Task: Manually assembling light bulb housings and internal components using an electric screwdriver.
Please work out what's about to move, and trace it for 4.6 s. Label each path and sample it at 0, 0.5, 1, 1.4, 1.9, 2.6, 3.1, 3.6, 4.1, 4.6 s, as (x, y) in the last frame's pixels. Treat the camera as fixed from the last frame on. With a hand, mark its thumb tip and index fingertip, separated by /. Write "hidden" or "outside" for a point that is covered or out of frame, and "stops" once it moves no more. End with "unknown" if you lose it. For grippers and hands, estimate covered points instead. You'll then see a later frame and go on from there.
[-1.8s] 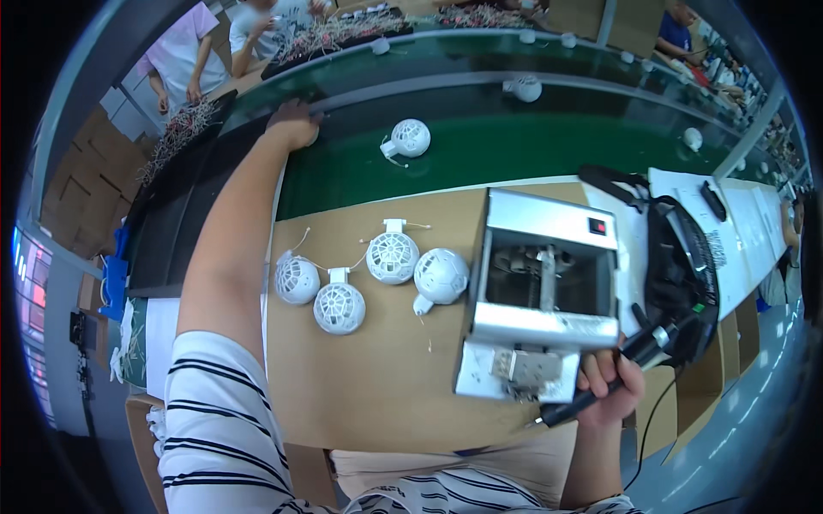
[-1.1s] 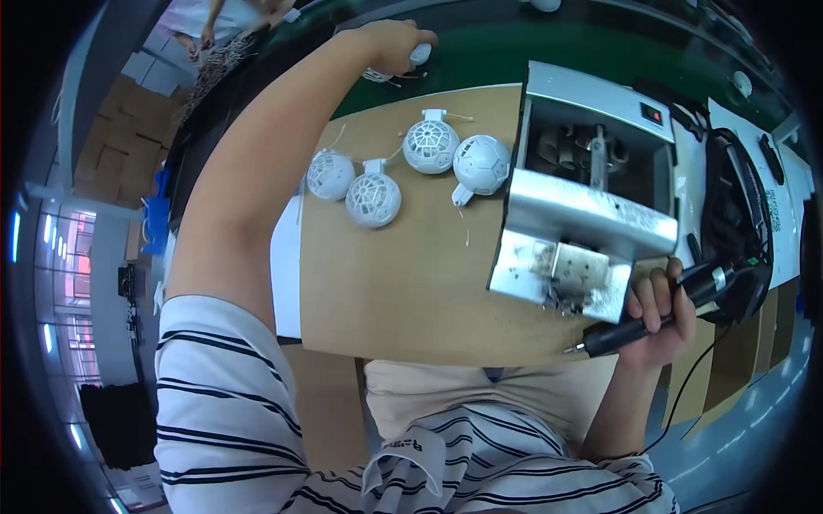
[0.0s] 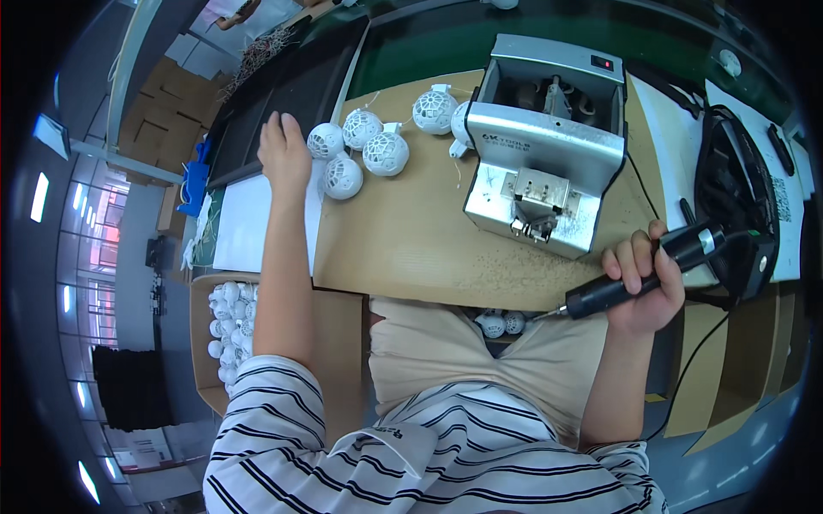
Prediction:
black electric screwdriver: (643, 272) (662, 258) (661, 270) (672, 351) (579, 277) (365, 317) (359, 321) (582, 293) (361, 339) (363, 332)
white lattice bulb housing: (504, 3) (499, 1) (386, 5) (421, 255) (432, 254) (459, 264) (460, 267) (430, 256) (439, 255) (447, 254)
left hand: (291, 119)/(281, 115) (478, 13)/outside (369, 5)/(384, 5) (424, 287)/(430, 227) (428, 285)/(431, 233) (433, 286)/(433, 242) (435, 286)/(435, 246) (419, 269)/(432, 239) (405, 252)/(429, 241) (407, 253)/(429, 240)
right hand: (658, 253)/(656, 227) (656, 266)/(654, 238) (670, 263)/(661, 215) (735, 356)/(758, 283) (548, 201)/(579, 155) (375, 306)/(313, 240) (370, 321)/(308, 268) (555, 206)/(574, 147) (372, 330)/(306, 278) (365, 318)/(307, 261)

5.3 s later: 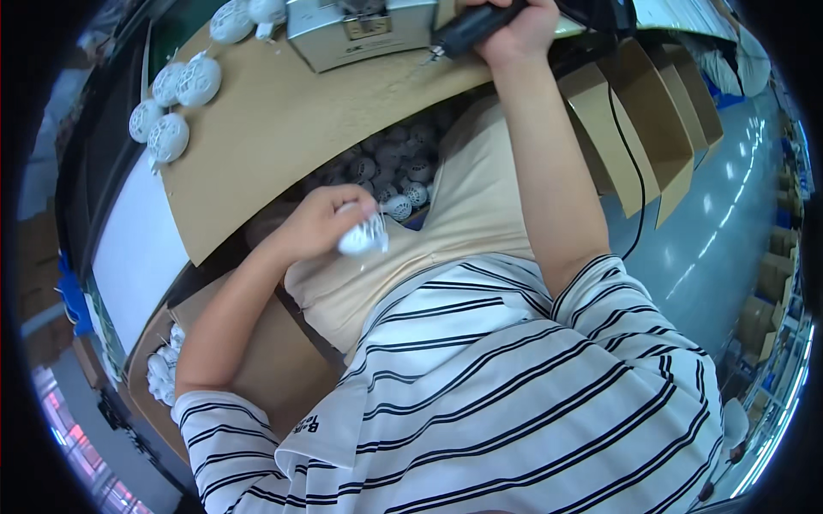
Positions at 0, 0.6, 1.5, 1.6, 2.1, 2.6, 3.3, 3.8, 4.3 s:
black electric screwdriver: (482, 22) (456, 25) (518, 17) outside outside (200, 89) (212, 42) outside outside
white lattice bulb housing: (167, 137) (167, 137) (222, 141) (266, 126) (287, 135) (295, 135) (293, 134) (272, 131) (268, 134)
left hand: (363, 216)/(372, 219) (406, 107)/(416, 127) (246, 155)/(220, 111) (286, 150)/(252, 97) (313, 165)/(278, 107) (316, 162)/(285, 106) (315, 153)/(279, 108) (270, 132)/(269, 102) (256, 131)/(268, 107)

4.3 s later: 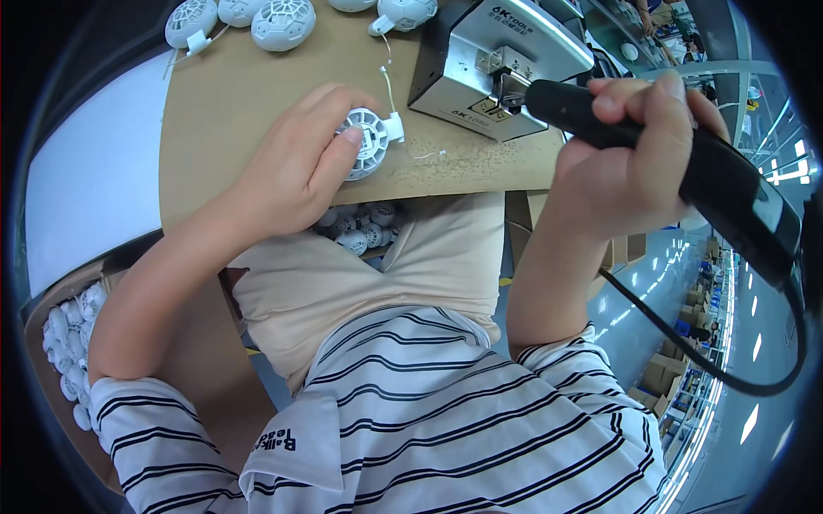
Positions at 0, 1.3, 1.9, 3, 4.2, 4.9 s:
black electric screwdriver: (662, 152) (556, 213) (621, 234) (683, 184) (563, 198) (642, 217)
white lattice bulb housing: (359, 143) (356, 152) (340, 214) hidden hidden hidden
white lattice bulb housing: (283, 23) (283, 23) (283, 23) (338, 124) (364, 148) (352, 154)
left hand: (352, 132)/(375, 116) (360, 139)/(376, 118) (331, 231)/(344, 201) (333, 128)/(351, 72) (364, 180)/(382, 115) (375, 188)/(387, 133)
right hand: (660, 89)/(686, 87) (591, 189)/(626, 120) (683, 250)/(703, 208) (699, 141)/(715, 111) (601, 167)/(661, 102) (684, 201)/(729, 165)

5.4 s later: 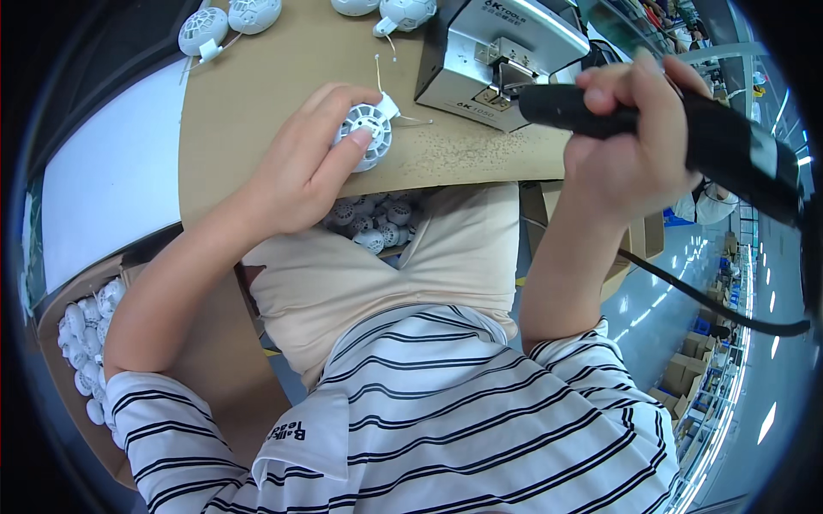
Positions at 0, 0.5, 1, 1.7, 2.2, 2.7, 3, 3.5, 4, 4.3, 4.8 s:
black electric screwdriver: (656, 131) (573, 154) (557, 154) (557, 152) (617, 179) (583, 141) (567, 140) (564, 139) (571, 138) (574, 141) (582, 139)
white lattice bulb housing: (361, 136) (362, 136) (364, 136) (367, 136) (407, 280) hidden hidden hidden hidden hidden hidden
white lattice bulb housing: hidden hidden hidden hidden hidden outside outside outside outside (342, 2) (348, 48)
right hand: (660, 87)/(676, 68) (609, 132)/(636, 54) (594, 130)/(618, 50) (528, 103)/(514, 25) (667, 168)/(680, 139) (610, 122)/(607, 100) (591, 123)/(586, 106) (584, 130)/(576, 109) (588, 140)/(580, 117) (589, 145)/(580, 122) (593, 153)/(584, 127)

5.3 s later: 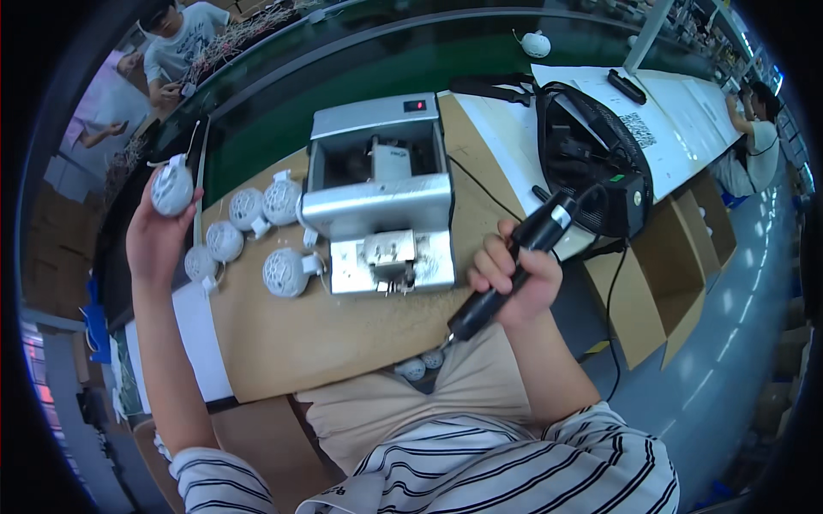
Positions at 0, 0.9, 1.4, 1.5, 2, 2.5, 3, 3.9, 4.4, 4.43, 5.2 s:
black electric screwdriver: (512, 267) (393, 329) (264, 434) (264, 430) (277, 450) (407, 355) (292, 454) (292, 440) (465, 409) (468, 407) (515, 324)
white lattice bulb housing: (171, 189) (301, 364) (317, 358) (318, 358) (315, 362) (296, 366) (306, 357) (300, 361) (378, 393) (378, 393) hidden
left hand: (157, 191)/(172, 165) (335, 370)/(317, 331) (336, 367)/(322, 333) (336, 366)/(321, 332) (338, 367)/(319, 337) (331, 367)/(317, 332) (318, 358)/(323, 326) (302, 352)/(311, 325) (380, 402)/(388, 377) (375, 396)/(380, 373) (282, 297)/(273, 275)
right hand: (528, 255)/(506, 224) (346, 286)/(338, 237) (269, 433)/(201, 415) (267, 426)/(201, 408) (278, 443)/(221, 429) (358, 301)/(342, 264) (303, 473)/(219, 458) (300, 427)/(237, 403) (483, 407)/(464, 372) (481, 397)/(460, 364) (477, 290)/(486, 260)

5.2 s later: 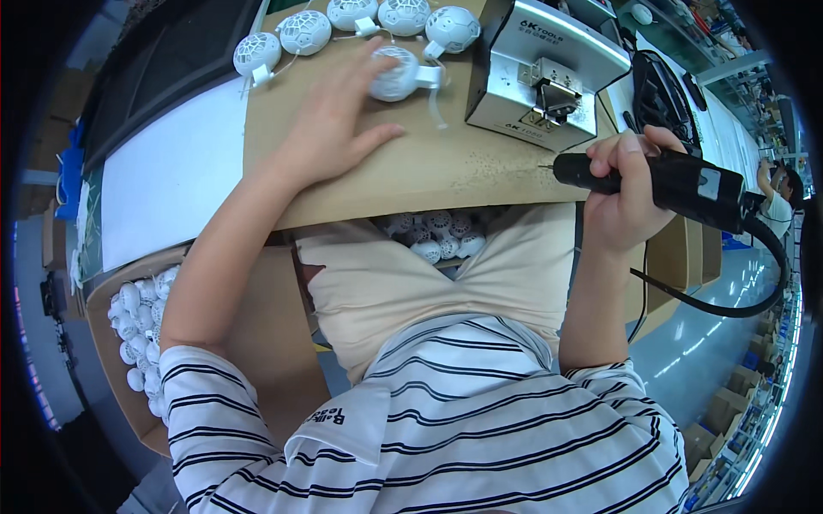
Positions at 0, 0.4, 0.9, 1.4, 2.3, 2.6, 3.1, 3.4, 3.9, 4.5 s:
black electric screwdriver: (653, 181) (654, 172) (692, 129) (681, 122) (705, 109) (702, 165) (695, 141) (658, 170) (565, 159) (623, 198)
white lattice bulb housing: (392, 73) (398, 143) (392, 150) (426, 216) (475, 316) (406, 154) (402, 148) (407, 154) (411, 164) (435, 192)
left hand: (377, 97)/(385, 66) (383, 126)/(390, 105) (368, 114)/(381, 107) (411, 257)/(413, 251) (455, 331)/(472, 296) (416, 200)/(416, 133) (406, 185)/(406, 121) (406, 184)/(413, 120) (408, 192)/(423, 133) (429, 215)/(444, 158)
right hand: (629, 143)/(647, 121) (631, 136)/(654, 118) (667, 62)/(695, 55) (682, 67)/(704, 59) (650, 42)/(656, 30) (678, 107)/(701, 81) (657, 76)/(683, 48) (663, 109)/(684, 56) (565, 117)/(579, 20) (593, 203)/(636, 109)

